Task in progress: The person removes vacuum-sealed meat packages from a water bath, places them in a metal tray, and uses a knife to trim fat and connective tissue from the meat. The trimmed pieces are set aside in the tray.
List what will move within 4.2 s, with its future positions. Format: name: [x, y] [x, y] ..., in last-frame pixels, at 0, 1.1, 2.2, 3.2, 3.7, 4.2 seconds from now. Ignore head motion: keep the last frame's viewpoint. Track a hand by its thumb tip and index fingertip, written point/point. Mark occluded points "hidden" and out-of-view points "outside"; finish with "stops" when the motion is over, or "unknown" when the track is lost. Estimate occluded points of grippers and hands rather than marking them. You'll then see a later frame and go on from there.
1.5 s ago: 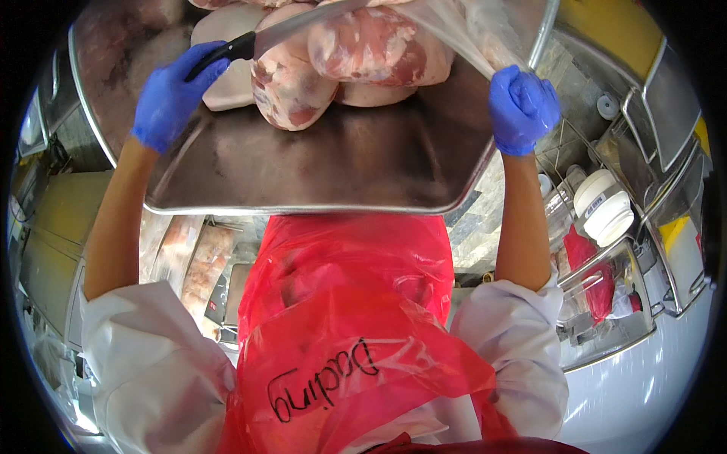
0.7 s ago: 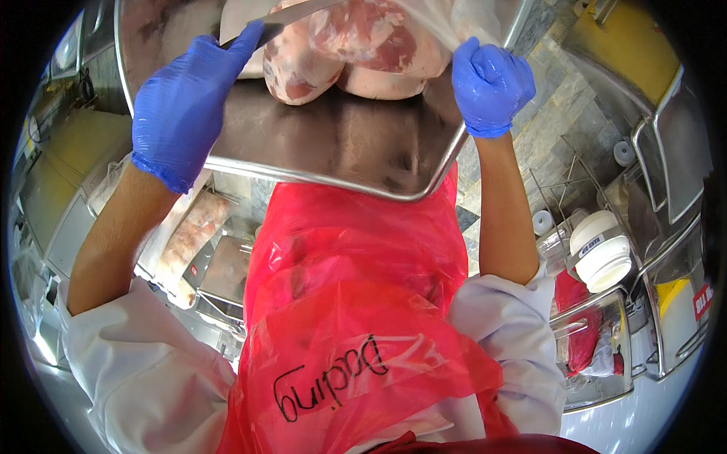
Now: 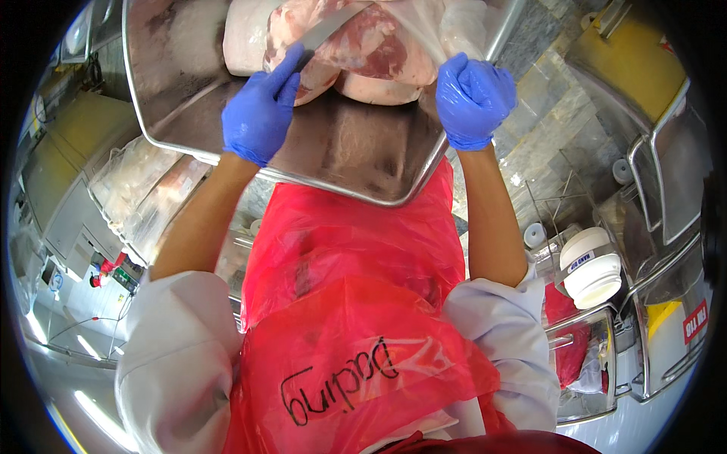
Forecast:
black-handled knife: [316, 37] outside outside hidden hidden [307, 64]
clear plastic meat bag: [449, 28] outside outside [425, 14] [418, 18] [414, 37]
left hand: [295, 77]/[301, 48] [292, 19]/outside [365, 15]/[342, 20] outside unknown
right hand: [458, 56]/[465, 88] [430, 21]/outside [433, 2]/outside [402, 7]/[404, 7] [395, 17]/[399, 17] [399, 47]/[395, 42]

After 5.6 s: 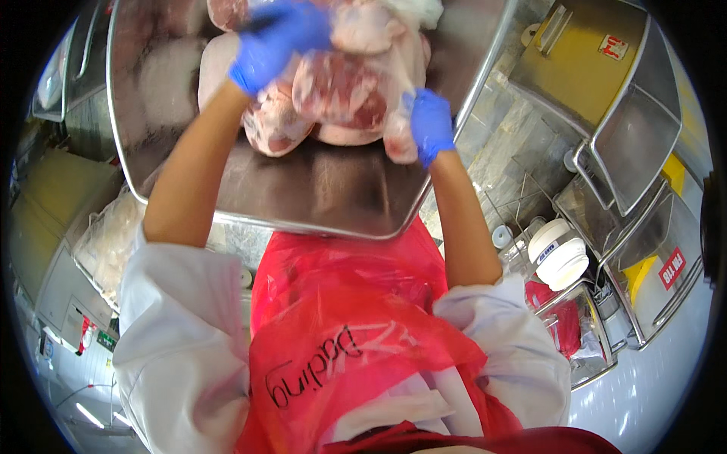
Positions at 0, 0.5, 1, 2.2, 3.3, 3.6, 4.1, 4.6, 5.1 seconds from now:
black-handled knife: hidden [333, 113] [269, 49] [283, 96] [285, 114] [273, 120] [229, 189] [204, 211] [187, 188]
clear plastic meat bag: [407, 68] [431, 65] [446, 75] [461, 78] [416, 69] [421, 51] [375, 122] [313, 81] [325, 76]
large raw pork leg: [366, 23] [366, 23] [366, 23] [366, 23] [366, 23] [358, 21] [244, 164] [254, 167] [281, 100]
left hand: [348, 97]/[343, 102] [357, 151]/[343, 151] [309, 35]/[300, 61] [277, 127]/[269, 114] [283, 155]/[277, 142] [275, 158]/[266, 144] [221, 198]/[219, 193] [189, 225]/[189, 222] [156, 216]/[156, 205]
right hand: [408, 92]/[402, 93] [440, 80]/[436, 79] [469, 71]/[459, 69] [489, 72]/[475, 64] [413, 45]/[428, 32] [417, 48]/[422, 46] [382, 176]/[386, 191] [359, 86]/[363, 88] [340, 144]/[351, 138]

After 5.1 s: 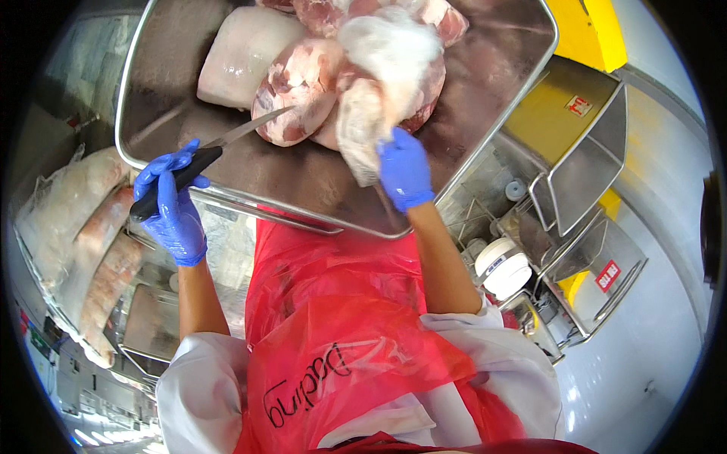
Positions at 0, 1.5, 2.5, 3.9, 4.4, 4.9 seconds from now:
black-handled knife: [218, 145] [177, 108] [341, 89] [402, 102] [360, 151] [390, 168]
clear plastic meat bag: [383, 79] [291, 78] [317, 126] [319, 131] [341, 133] [341, 133]
large raw pork leg: [398, 89] [396, 69] [383, 102] [393, 94] [385, 108] [385, 108]
left hand: [163, 172]/[166, 158] [116, 146]/[134, 126] [282, 51]/[297, 54] [384, 107]/[393, 89] [341, 161]/[347, 127] [393, 161]/[373, 143]
right hand: [381, 144]/[386, 141] [315, 92]/[321, 84] [345, 162]/[361, 175] [343, 168]/[354, 174] [358, 179]/[363, 165] [354, 194]/[365, 174]

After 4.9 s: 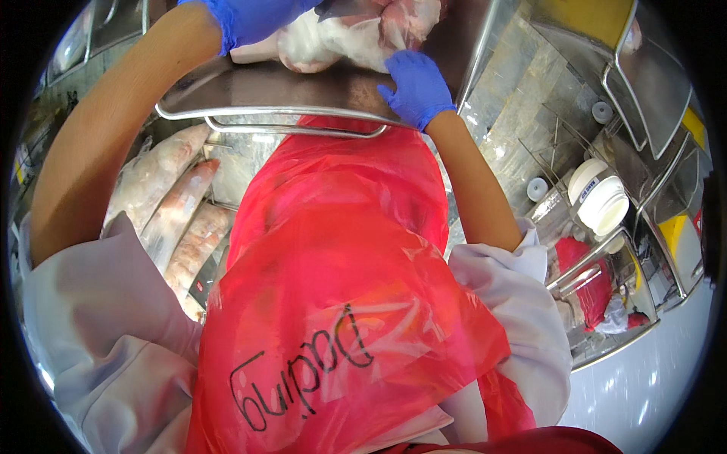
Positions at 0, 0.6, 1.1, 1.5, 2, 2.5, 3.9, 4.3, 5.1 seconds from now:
black-handled knife: [329, 7] [377, 34] outside outside outside [362, 0] [353, 10] hidden hidden
left hand: outside [368, 47]/[368, 27] outside outside outside [336, 7]/outside [352, 19]/[359, 5] outside outside
right hand: [381, 86]/[389, 65] [409, 98]/[415, 98] [450, 77]/[467, 79] [451, 80]/[459, 91] [449, 79]/[455, 93] [451, 89]/[458, 97] [456, 87]/[461, 102] [455, 87]/[459, 100] [447, 82]/[452, 92]

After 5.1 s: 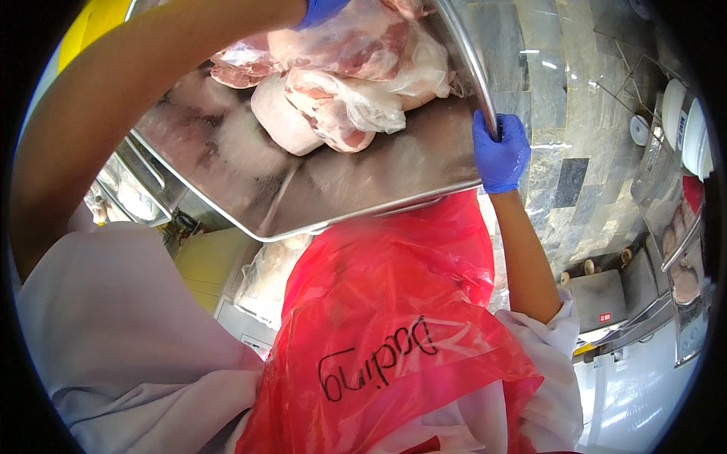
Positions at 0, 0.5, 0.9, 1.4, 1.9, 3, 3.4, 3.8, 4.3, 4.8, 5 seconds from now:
black-handled knife: hidden hidden hidden hidden hidden hidden hidden [297, 107] [252, 43] hidden hidden
left hand: outside [307, 34]/[320, 13] [289, 35]/[308, 14] outside outside outside [275, 15]/[275, 1] [268, 115]/[270, 112] [232, 74]/[234, 43] outside outside

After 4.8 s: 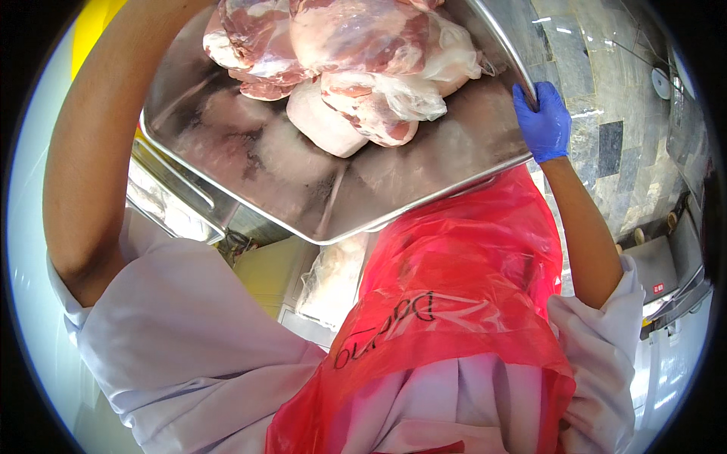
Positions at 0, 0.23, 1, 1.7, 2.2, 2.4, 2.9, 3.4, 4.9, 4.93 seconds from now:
left hand: outside outside [337, 11]/[322, 7] [327, 59]/[310, 46] [320, 60]/[306, 46] [319, 62]/[304, 48] [317, 59]/[304, 46] [315, 59]/[302, 46] [340, 57]/[321, 50] [339, 58]/[320, 52]

